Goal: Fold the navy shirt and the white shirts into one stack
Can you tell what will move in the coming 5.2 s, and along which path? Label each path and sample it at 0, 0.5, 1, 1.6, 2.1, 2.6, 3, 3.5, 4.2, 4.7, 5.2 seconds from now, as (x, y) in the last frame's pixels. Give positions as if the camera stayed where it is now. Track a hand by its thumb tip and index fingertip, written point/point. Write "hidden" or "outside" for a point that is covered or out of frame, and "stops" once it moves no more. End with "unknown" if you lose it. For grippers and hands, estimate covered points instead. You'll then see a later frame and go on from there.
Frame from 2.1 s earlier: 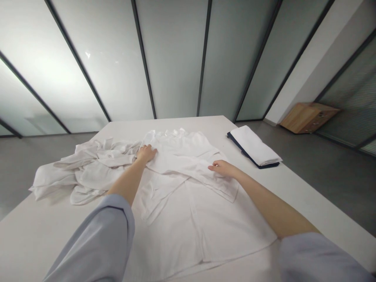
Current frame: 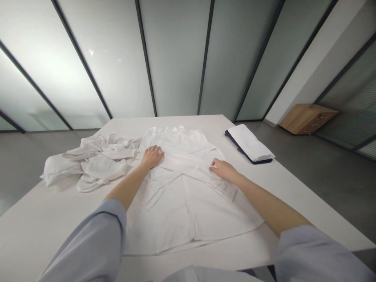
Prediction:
white button-up shirt: (187, 180) (187, 182) (186, 180) (183, 190) (183, 194) (182, 193) (182, 190) (183, 199) (184, 204) (183, 204) (183, 209)
left hand: (163, 153)/(161, 148) (193, 178)/(195, 176) (183, 164)/(183, 159) (164, 160)/(161, 156) (154, 147)/(155, 147) (151, 141)/(150, 137) (164, 151)/(158, 146) (167, 159)/(165, 151) (170, 147)/(169, 142) (168, 148)/(170, 146) (172, 150)/(174, 147)
right hand: (210, 168)/(211, 165) (215, 166)/(216, 167) (214, 159)/(213, 157) (201, 168)/(203, 163) (205, 156)/(205, 157) (206, 158)/(205, 157) (200, 153)/(201, 147) (202, 160)/(205, 153) (197, 144)/(195, 145) (196, 144)/(194, 142) (193, 147)/(191, 144)

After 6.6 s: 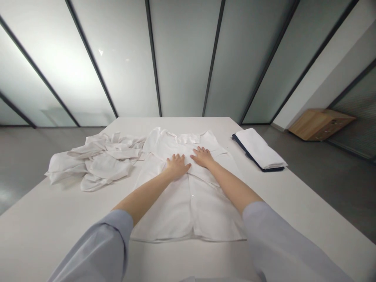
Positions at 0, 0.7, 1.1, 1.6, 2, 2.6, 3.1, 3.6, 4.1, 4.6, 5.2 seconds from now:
white button-up shirt: (189, 176) (189, 159) (188, 155) (189, 156) (188, 157) (187, 157) (188, 157) (188, 157) (187, 154) (189, 152) (192, 159)
left hand: (191, 164)/(184, 155) (187, 159)/(182, 153) (182, 165)/(176, 155) (174, 170)/(171, 167) (171, 172)/(170, 168) (184, 187)/(182, 178) (185, 189)/(186, 189) (189, 189)/(187, 187) (170, 185)/(179, 181) (151, 176)/(161, 168) (152, 144)/(157, 142)
right hand: (191, 156)/(193, 150) (192, 158)/(196, 151) (197, 161)/(199, 154) (207, 169)/(207, 167) (209, 172)/(207, 168) (202, 176)/(199, 174) (189, 194)/(189, 187) (189, 198)/(189, 187) (214, 184)/(204, 179) (228, 180)/(215, 171) (237, 146)/(230, 144)

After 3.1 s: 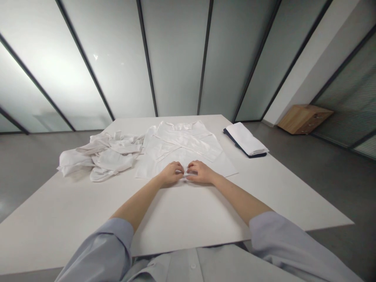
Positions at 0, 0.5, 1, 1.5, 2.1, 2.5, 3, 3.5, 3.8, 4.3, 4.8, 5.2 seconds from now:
white button-up shirt: (184, 148) (184, 148) (183, 147) (185, 145) (188, 150) (188, 160) (189, 168) (188, 165) (187, 165) (187, 165) (187, 157) (187, 151)
left hand: (183, 175)/(183, 176) (186, 176)/(185, 175) (169, 174)/(178, 170) (152, 167)/(160, 161) (152, 138)/(156, 137) (163, 153)/(162, 153) (155, 150)/(157, 150) (168, 143)/(167, 138) (186, 154)/(179, 148) (186, 156)/(181, 149) (193, 158)/(184, 150) (187, 152)/(184, 151)
right hand: (187, 179)/(186, 174) (187, 182)/(186, 174) (207, 170)/(199, 168) (219, 167)/(208, 160) (224, 136)/(220, 135) (213, 153)/(212, 152) (220, 147)/(217, 144) (206, 137)/(207, 135) (189, 153)/(193, 148) (190, 153)/(193, 147) (191, 149)/(193, 142) (189, 154)/(190, 151)

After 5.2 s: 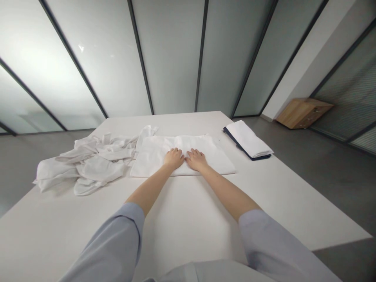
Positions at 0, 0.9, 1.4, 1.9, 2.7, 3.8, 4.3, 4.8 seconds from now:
white button-up shirt: (183, 154) (182, 155) (181, 155) (178, 149) (183, 163) (184, 167) stops
left hand: (183, 156)/(181, 154) (163, 163)/(158, 155) (160, 168)/(159, 158) (180, 167)/(177, 158) (162, 155)/(157, 154) (162, 152)/(160, 147) (164, 160)/(162, 150) (160, 159)/(159, 156)
right hand: (186, 158)/(187, 153) (200, 160)/(204, 154) (209, 158)/(213, 151) (192, 157)/(193, 150) (204, 153)/(206, 151) (205, 153)/(204, 146) (203, 156)/(199, 149) (205, 153)/(202, 150)

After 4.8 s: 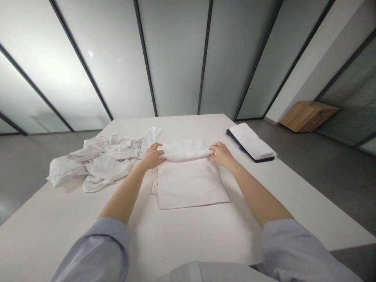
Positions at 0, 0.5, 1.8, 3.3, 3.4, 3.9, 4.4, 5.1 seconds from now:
white button-up shirt: (189, 168) (189, 159) (186, 152) (187, 154) (187, 155) (188, 156) (186, 158) (191, 159)
left hand: (165, 160)/(164, 157) (165, 135)/(163, 133) (164, 166)/(167, 158) (162, 153)/(162, 158) (162, 153)/(161, 157) (173, 154)/(171, 144) (183, 158)/(179, 151) (158, 151)/(156, 148)
right hand: (210, 155)/(208, 152) (211, 134)/(212, 133) (208, 167)/(203, 156) (209, 156)/(208, 154) (209, 156)/(209, 150) (204, 155)/(200, 147) (190, 157)/(191, 151) (194, 157)/(199, 154)

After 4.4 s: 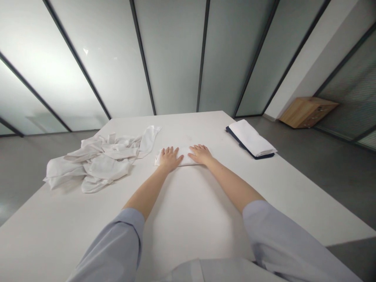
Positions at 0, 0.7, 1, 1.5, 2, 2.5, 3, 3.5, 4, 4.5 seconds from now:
white button-up shirt: (185, 156) (189, 157) (189, 157) (195, 157) (228, 153) (250, 125) (251, 134) (254, 133) (255, 134) (256, 136)
left hand: (182, 156)/(178, 149) (157, 149)/(155, 146) (157, 149)/(155, 148) (156, 149)/(156, 148) (157, 149)/(157, 148) (157, 150)/(157, 149) (158, 150)/(157, 148) (163, 152)/(161, 152) (167, 157)/(164, 154) (165, 160)/(165, 156)
right hand: (189, 154)/(190, 149) (193, 154)/(198, 152) (193, 156)/(194, 154) (199, 155)/(199, 154) (231, 145)/(235, 147) (254, 119)/(260, 122) (253, 134)/(257, 133) (248, 139)/(253, 136) (240, 141)/(244, 135) (202, 155)/(200, 152)

